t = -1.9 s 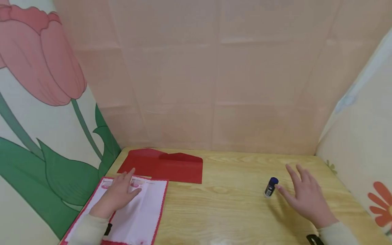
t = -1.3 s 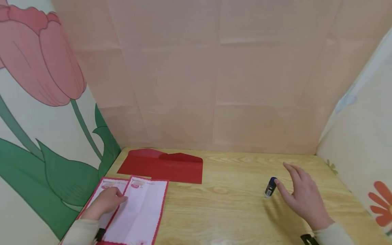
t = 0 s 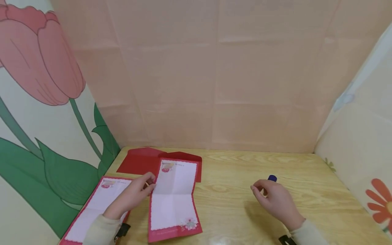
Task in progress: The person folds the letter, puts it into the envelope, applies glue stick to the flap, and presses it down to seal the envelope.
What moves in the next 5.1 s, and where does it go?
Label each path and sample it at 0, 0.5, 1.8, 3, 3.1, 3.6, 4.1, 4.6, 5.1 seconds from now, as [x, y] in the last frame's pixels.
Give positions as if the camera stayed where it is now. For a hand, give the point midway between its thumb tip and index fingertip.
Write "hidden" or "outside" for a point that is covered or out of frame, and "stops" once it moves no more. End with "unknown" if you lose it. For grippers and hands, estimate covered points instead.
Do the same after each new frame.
pink-bordered letter paper: [173, 195] [195, 197] [212, 195] [213, 213] [213, 215] [210, 218] [209, 220] [212, 220] [210, 225]
left hand: [164, 186] [183, 186] [197, 195] [200, 190] [202, 191] [206, 195] [206, 198] [209, 200] [214, 204]
right hand: [259, 189] [241, 193] [240, 193] [239, 194] [238, 194] [234, 196] [234, 201] [230, 204] [227, 208]

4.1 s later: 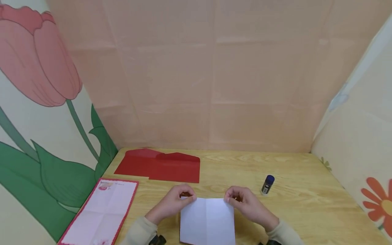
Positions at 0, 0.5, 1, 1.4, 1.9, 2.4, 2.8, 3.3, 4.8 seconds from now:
pink-bordered letter paper: [207, 220] [210, 220] [208, 225] [208, 226] [208, 225] [206, 222] [209, 223] [208, 221] [209, 205]
left hand: [204, 199] [208, 200] [213, 205] [214, 206] [209, 205] [202, 201] [199, 204] [196, 202] [211, 190]
right hand: [232, 201] [228, 204] [225, 208] [219, 209] [223, 208] [230, 204] [233, 204] [237, 201] [231, 189]

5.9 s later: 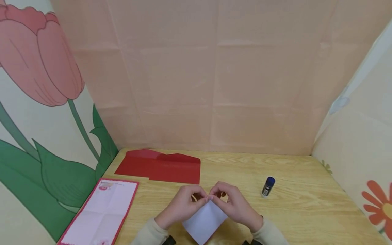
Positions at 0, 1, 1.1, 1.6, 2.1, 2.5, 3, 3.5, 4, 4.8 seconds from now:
pink-bordered letter paper: [205, 220] [208, 219] [207, 219] [208, 217] [209, 208] [212, 205] [212, 203] [213, 187] [211, 181] [212, 176]
left hand: [217, 200] [216, 200] [215, 201] [214, 203] [211, 197] [207, 194] [206, 193] [204, 191] [203, 190] [206, 196]
right hand: [216, 197] [220, 196] [219, 198] [221, 198] [226, 191] [230, 188] [231, 186] [235, 184] stops

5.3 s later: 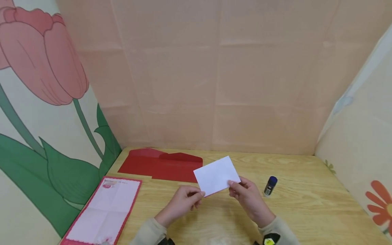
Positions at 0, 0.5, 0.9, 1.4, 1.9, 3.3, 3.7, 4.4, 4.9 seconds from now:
pink-bordered letter paper: [217, 176] [214, 174] [215, 183] [217, 196] [218, 196] [222, 184] [224, 184] [224, 176] [216, 176]
red envelope: [177, 168] [177, 168] [177, 168] [177, 168] [181, 169] [208, 199] [208, 198] [211, 200] [213, 202]
left hand: [212, 197] [212, 195] [206, 196] [192, 188] [195, 192] [209, 221] [196, 202] stops
right hand: [235, 182] [231, 182] [233, 184] [233, 189] [234, 190] [241, 183] [243, 183] [242, 177] [232, 173]

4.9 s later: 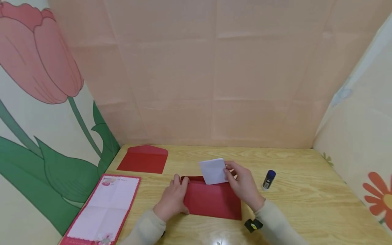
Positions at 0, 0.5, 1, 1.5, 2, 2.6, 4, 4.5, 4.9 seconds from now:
pink-bordered letter paper: [214, 171] [214, 170] [212, 171] [209, 173] [211, 178] [208, 181] hidden hidden hidden
right hand: [231, 168] [229, 164] [226, 165] [223, 166] [222, 169] [218, 178] [208, 188] [214, 185] [264, 161]

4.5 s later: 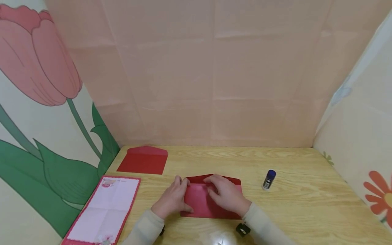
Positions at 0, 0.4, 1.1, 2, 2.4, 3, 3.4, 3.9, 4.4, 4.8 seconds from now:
glue stick: [268, 180] [265, 179] [260, 177] [214, 201] [212, 200] [211, 197] [211, 193] [213, 192] [220, 190] [222, 186]
blue glue stick cap: [271, 174] [268, 172] [264, 169] [209, 187] [208, 188] [207, 186] [206, 183] [192, 173] [172, 189] [171, 189]
left hand: [200, 199] [200, 198] [202, 193] [222, 189] [219, 190] [219, 187] [219, 184] [204, 175] [180, 191] [189, 190]
right hand: [214, 185] [264, 161] [265, 174] [215, 197] [215, 201] [216, 198] [217, 196] [219, 198] [224, 190] [226, 186]

